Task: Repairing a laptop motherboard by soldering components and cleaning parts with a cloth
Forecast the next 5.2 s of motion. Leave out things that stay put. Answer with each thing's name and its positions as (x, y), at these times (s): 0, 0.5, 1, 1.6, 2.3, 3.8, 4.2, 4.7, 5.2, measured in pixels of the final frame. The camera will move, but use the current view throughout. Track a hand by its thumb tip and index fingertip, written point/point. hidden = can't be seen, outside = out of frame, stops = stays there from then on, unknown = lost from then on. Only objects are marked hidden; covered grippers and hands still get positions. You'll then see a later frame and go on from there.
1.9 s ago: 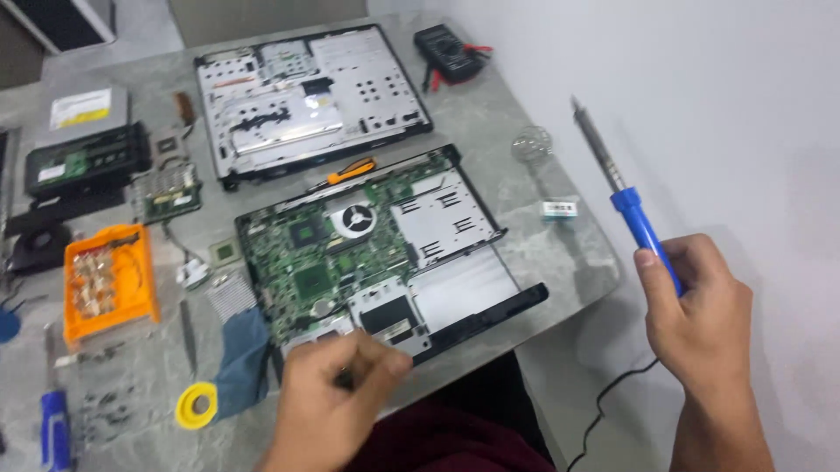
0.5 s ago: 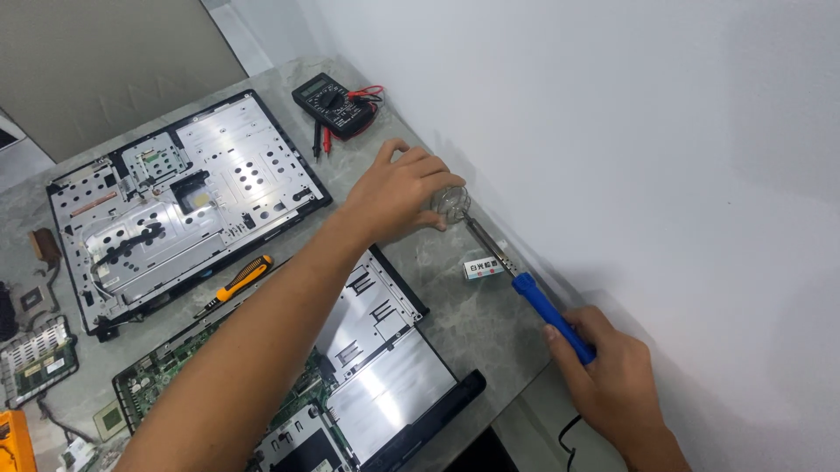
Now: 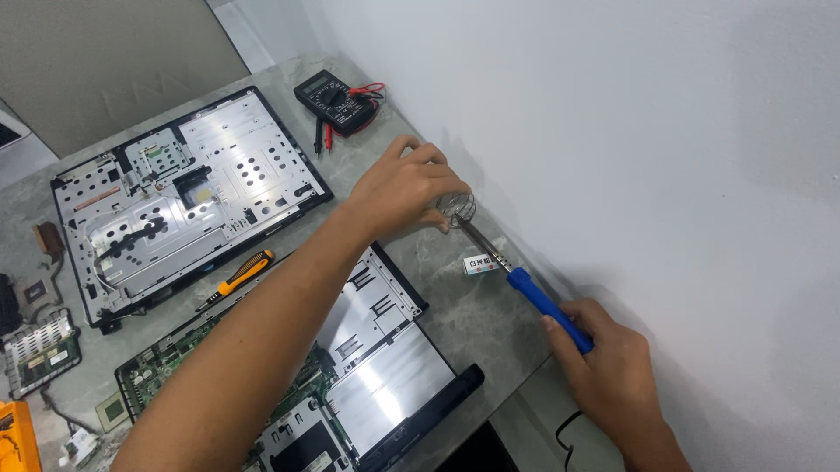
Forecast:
blue-handled soldering iron: (520, 279) (517, 268) (514, 259) (516, 258) (484, 273) hidden hidden hidden hidden
wire coil soldering iron stand: (455, 208) (459, 214) (473, 220) stops
small white and teal rosin box: (483, 264) (483, 264) (483, 264) (483, 264) (389, 294) outside outside outside outside
orange and black screwdriver: (239, 278) (239, 278) (239, 278) (239, 278) (239, 278) (239, 278) (264, 262) (194, 273) outside
left hand: (446, 232)/(466, 192) (454, 239)/(469, 200) (465, 244)/(480, 204) (477, 291)/(459, 255) (369, 312)/(365, 300) outside outside outside outside
right hand: (549, 323)/(555, 317) (546, 317)/(552, 300) (542, 301)/(547, 290) (543, 303)/(549, 292) (502, 314)/(519, 287) (216, 299)/(210, 292) (267, 260)/(258, 253) (194, 274)/(208, 268) outside

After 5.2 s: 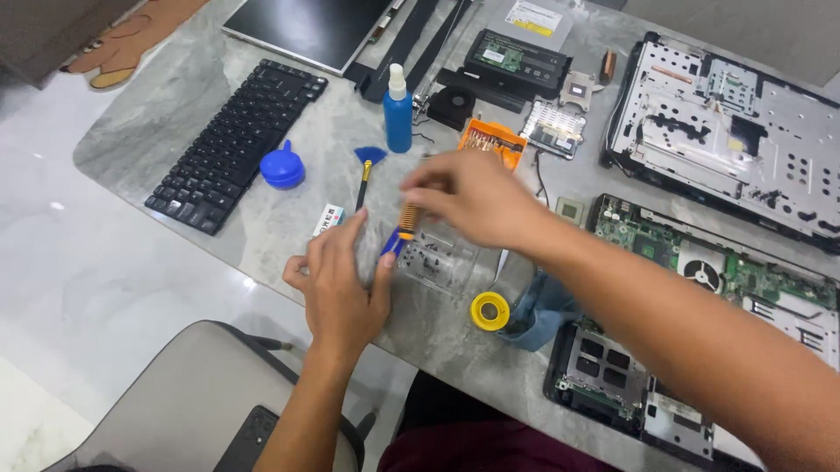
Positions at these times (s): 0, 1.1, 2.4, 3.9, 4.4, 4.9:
orange and black screwdriver: (408, 218) (389, 207) stops
blue-grey cleaning cloth: (541, 312) (528, 327) (602, 359) (623, 363) (703, 389) (773, 366)
black plastic Dell slot card: (602, 364) (602, 364) (602, 364) (541, 326) (654, 319) (803, 337)
left hand: (387, 251)/(362, 215) (406, 256)/(396, 235) (544, 369)/(582, 320) (505, 344)/(549, 275) (640, 354)/(633, 283) (784, 391)/(776, 328)
right hand: (405, 197)/(399, 195) (546, 327)/(538, 315) (637, 397)/(590, 371) (662, 387)/(650, 374) (817, 391)/outside (799, 387)/outside

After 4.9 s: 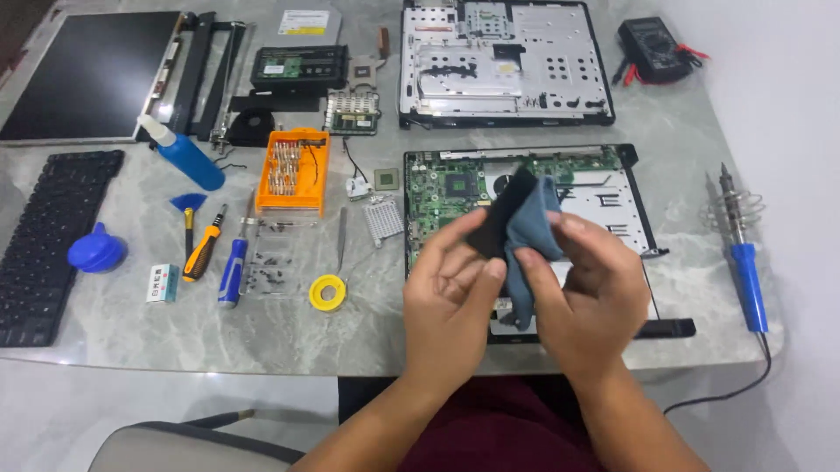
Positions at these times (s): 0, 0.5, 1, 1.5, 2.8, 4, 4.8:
blue-handled soldering iron: (743, 252) (743, 252) (743, 252) (743, 252) (743, 252) (820, 249) outside
blue-grey cleaning cloth: (532, 243) (524, 247) (501, 260) (490, 261) (622, 221) stops
black plastic Dell slot card: (501, 214) (499, 226) (484, 216) (517, 221) (433, 262) (571, 268) (538, 235)
left hand: (497, 262)/(485, 215) (496, 266)/(484, 219) (469, 267)/(458, 228) (483, 288)/(491, 253) (443, 279)/(434, 249) (577, 277)/(580, 255) (541, 254)/(527, 203)
right hand: (528, 252)/(572, 225) (535, 218)/(530, 221) (498, 239)/(503, 244) (477, 265)/(474, 258) (784, 285)/(794, 278) outside outside

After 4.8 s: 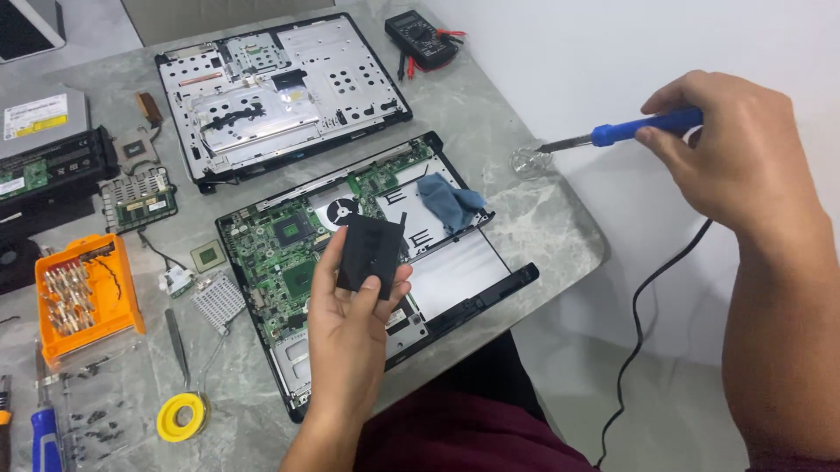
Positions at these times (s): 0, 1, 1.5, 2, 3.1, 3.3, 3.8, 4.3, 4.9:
blue-handled soldering iron: (609, 135) (581, 249) (372, 349) (333, 376) (347, 362) (332, 376) (333, 375) (335, 372) (511, 203)
black plastic Dell slot card: (371, 254) (228, 283) (175, 345) (161, 359) (160, 356) (159, 357) (162, 358) (162, 357) (201, 340)
left hand: (371, 279)/(342, 233) (217, 325)/(200, 329) (164, 394)/(153, 402) (156, 410)/(136, 426) (159, 405)/(140, 423) (158, 406)/(142, 423) (161, 408)/(143, 424) (161, 408)/(144, 424) (173, 391)/(171, 398)
right hand: (641, 134)/(648, 116) (585, 225)/(579, 245) (431, 332)/(427, 312) (393, 348)/(395, 330) (409, 342)/(410, 321) (395, 347)/(398, 328) (394, 350)/(397, 329) (395, 348)/(397, 328) (556, 222)/(554, 231)

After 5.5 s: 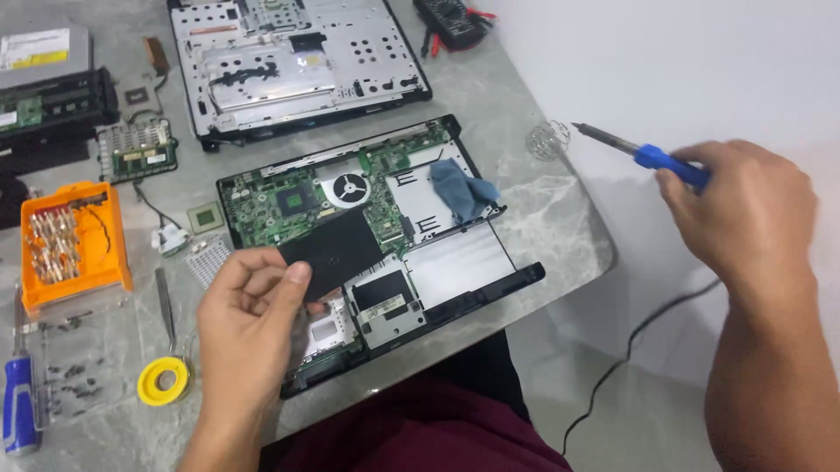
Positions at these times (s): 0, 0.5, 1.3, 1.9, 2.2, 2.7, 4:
blue-handled soldering iron: (650, 157) (617, 158) (611, 192) (618, 199) (617, 195) (614, 200) (580, 189)
black plastic Dell slot card: (329, 253) (332, 236) (504, 101) (560, 118) (561, 120) (569, 136) (474, 79)
left hand: (300, 269)/(288, 270) (307, 254)/(292, 249) (470, 100)/(465, 104) (537, 94)/(539, 106) (543, 93)/(540, 106) (552, 106)/(549, 120) (436, 91)/(434, 99)
right hand: (664, 175)/(677, 159) (631, 171)/(637, 157) (620, 217)/(628, 202) (623, 221)/(634, 211) (625, 224)/(632, 210) (624, 224)/(632, 212) (573, 218)/(597, 193)

